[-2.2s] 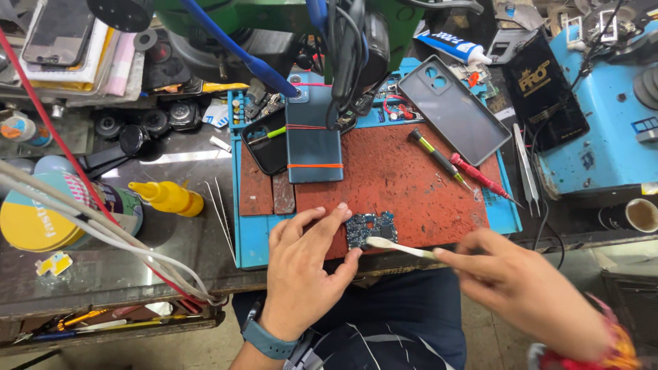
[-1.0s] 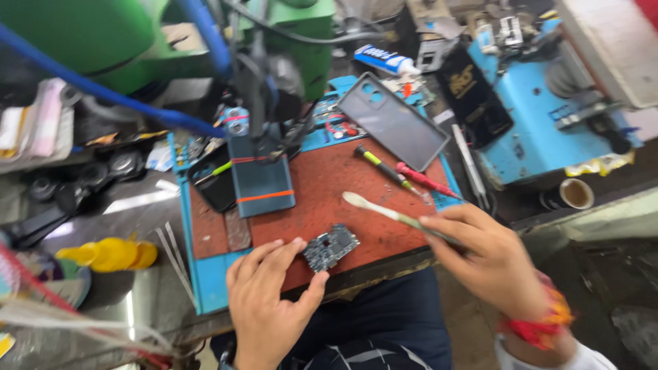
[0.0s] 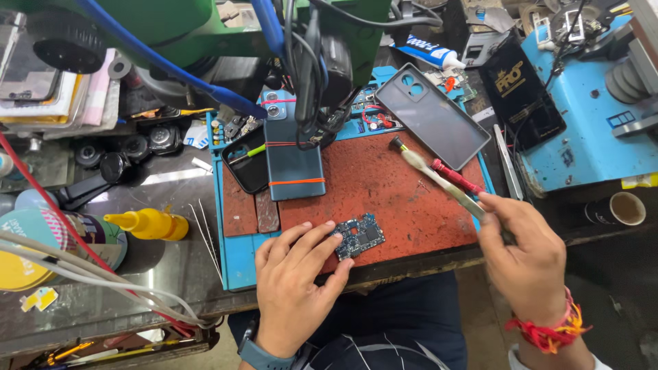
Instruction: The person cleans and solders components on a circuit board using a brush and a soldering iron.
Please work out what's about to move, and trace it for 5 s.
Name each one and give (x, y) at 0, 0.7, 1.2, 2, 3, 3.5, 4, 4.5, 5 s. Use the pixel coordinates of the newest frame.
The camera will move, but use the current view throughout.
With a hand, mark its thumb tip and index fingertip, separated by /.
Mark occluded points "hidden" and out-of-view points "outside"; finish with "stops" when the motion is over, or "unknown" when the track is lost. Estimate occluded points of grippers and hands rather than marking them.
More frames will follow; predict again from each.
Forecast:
white toothbrush: (448, 186) (400, 254) (407, 263) (401, 265) (404, 270) (388, 254) (402, 267) (390, 266) (394, 267)
left hand: (347, 262)/(336, 237) (346, 260)/(337, 243) (346, 260)/(336, 243) (344, 261)/(335, 244) (344, 262)/(335, 246) (345, 262)/(336, 245) (345, 264)/(336, 248) (341, 262)/(321, 227) (340, 263)/(322, 232)
right hand: (488, 217)/(485, 196) (427, 298)/(407, 261) (436, 301)/(415, 268) (429, 303)/(405, 265) (432, 303)/(404, 269) (422, 296)/(395, 257) (431, 302)/(405, 268) (413, 295)/(389, 262) (425, 297)/(396, 269)

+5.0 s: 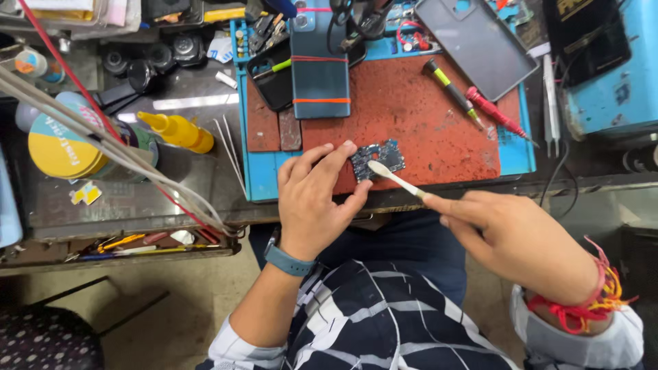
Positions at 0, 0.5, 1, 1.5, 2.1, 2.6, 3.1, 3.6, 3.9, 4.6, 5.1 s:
small blue circuit board: (377, 160) (380, 161) (378, 160) (378, 160) (376, 160) (378, 163) (378, 162) (378, 163) (380, 158) (367, 159) (363, 167)
white toothbrush: (419, 193) (414, 189) (420, 190) (424, 192) (423, 185) (434, 193) (447, 203) (426, 137) (430, 142) (435, 194) (423, 196)
left hand: (364, 182)/(351, 147) (365, 182)/(351, 145) (365, 181)/(351, 146) (365, 181)/(351, 144) (366, 180)/(352, 147) (365, 181)/(352, 148) (363, 181)/(353, 149) (362, 179)/(352, 148) (363, 174)/(351, 154) (350, 155)/(347, 151) (372, 192)/(351, 155)
right hand: (448, 226)/(421, 196) (435, 218)/(414, 188) (445, 221)/(425, 190) (447, 225)/(426, 194) (436, 220)/(424, 187) (451, 229)/(433, 194) (473, 236)/(448, 198) (443, 170)/(434, 141) (455, 170)/(453, 144) (456, 221)/(442, 188) (439, 229)/(420, 192)

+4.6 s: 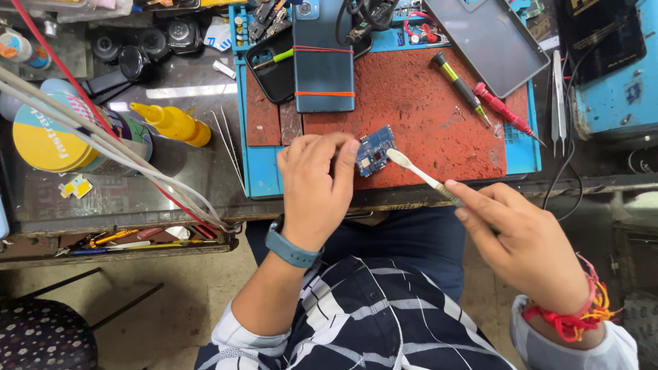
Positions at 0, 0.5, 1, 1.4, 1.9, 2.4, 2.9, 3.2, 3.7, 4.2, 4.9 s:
small blue circuit board: (374, 151) (369, 160) (371, 159) (371, 160) (372, 159) (372, 159) (369, 159) (372, 159) (378, 161) (383, 165) (392, 148)
white toothbrush: (443, 189) (431, 191) (408, 181) (415, 188) (419, 187) (423, 190) (415, 178) (426, 184) (441, 186) (469, 164) (469, 176)
left hand: (357, 147)/(353, 143) (377, 185)/(357, 147) (374, 187)/(356, 147) (378, 189)/(356, 148) (379, 187)/(357, 147) (378, 185)/(357, 147) (377, 183)/(358, 147) (378, 184)/(360, 147) (382, 185)/(361, 149) (401, 211)/(362, 162) (407, 185)/(379, 148)
right hand: (463, 217)/(451, 183) (446, 226)/(428, 187) (426, 218)/(409, 183) (430, 221)/(413, 184) (434, 223)/(417, 185) (439, 223)/(421, 188) (437, 216)/(420, 179) (439, 216)/(423, 180) (457, 221)/(440, 181) (475, 199)/(467, 161) (477, 212)/(466, 176)

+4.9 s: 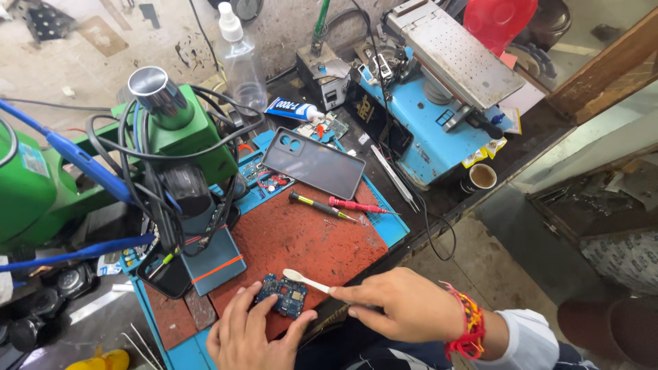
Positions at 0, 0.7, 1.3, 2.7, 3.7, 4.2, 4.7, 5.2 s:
white toothbrush: (333, 292) (335, 299) (319, 300) (326, 298) (315, 299) (318, 261) (291, 237) (291, 237)
left hand: (310, 315)/(271, 301) (309, 316)/(259, 286) (309, 313)/(255, 285) (299, 314)/(257, 284) (296, 315)/(249, 286) (294, 313)/(251, 285) (292, 311)/(266, 291) (291, 311)/(264, 290)
right hand: (355, 315)/(331, 293) (356, 322)/(333, 304) (338, 320)/(314, 304) (357, 317)/(326, 289) (350, 312)/(322, 292) (347, 280)/(327, 254) (297, 264)/(285, 251) (279, 279)/(270, 274)

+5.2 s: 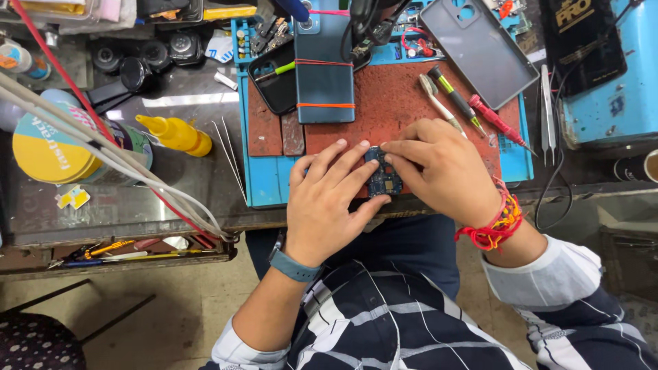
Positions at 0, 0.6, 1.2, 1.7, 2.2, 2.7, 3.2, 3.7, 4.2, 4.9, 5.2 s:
small blue circuit board: (382, 172) (382, 173) (386, 167) (387, 168) (386, 166) (384, 165) (384, 165) (386, 161) (388, 165) (384, 161) (384, 157)
silver metal tweezers: (547, 112) (547, 112) (547, 112) (551, 107) (587, 174) (420, 199) (413, 199) (400, 196) (441, 210) (448, 222) (450, 225)
right hand: (391, 161)/(386, 150) (383, 158)/(383, 147) (435, 136)/(439, 130) (544, 125)/(559, 110) (544, 173)/(579, 165) (395, 185)/(408, 179) (388, 185)/(396, 178) (384, 196)/(381, 181) (420, 211)/(431, 193) (426, 210)/(437, 203) (429, 212)/(439, 206)

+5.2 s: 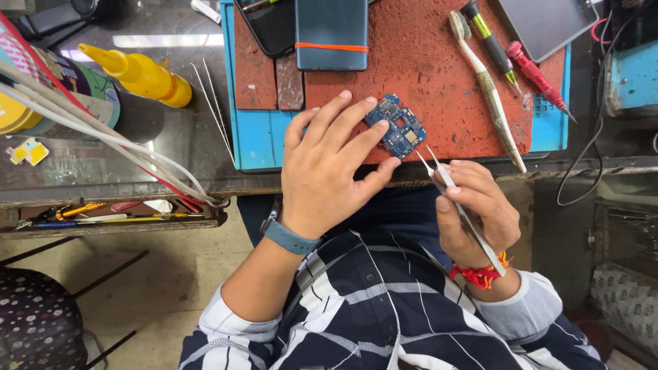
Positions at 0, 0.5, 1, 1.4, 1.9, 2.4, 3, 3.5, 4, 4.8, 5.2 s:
white toothbrush: (487, 88) (487, 88) (487, 88) (487, 88) (487, 88) (487, 88) (487, 88) (487, 88) (447, 167) (450, 177) (444, 169)
silver metal tweezers: (463, 211) (462, 212) (463, 200) (579, 146) (493, 171) (478, 162) (638, 65) (565, 16) stops
left hand: (395, 160)/(383, 122) (394, 160)/(382, 130) (395, 161)/(380, 134) (393, 161)/(377, 134) (395, 160)/(371, 139) (395, 158)/(371, 136) (390, 156)/(366, 143) (380, 149)/(365, 126) (380, 146)/(364, 116) (380, 148)/(364, 121) (381, 149)/(367, 121)
right hand: (440, 194)/(453, 189) (431, 194)/(455, 188) (435, 180)/(457, 175) (556, 149)/(565, 130) (445, 162)/(457, 153) (428, 159)/(444, 141) (582, 107)/(583, 109) (510, 84)/(533, 67) (474, 192)/(456, 161) (464, 209)/(447, 173) (462, 204)/(447, 170)

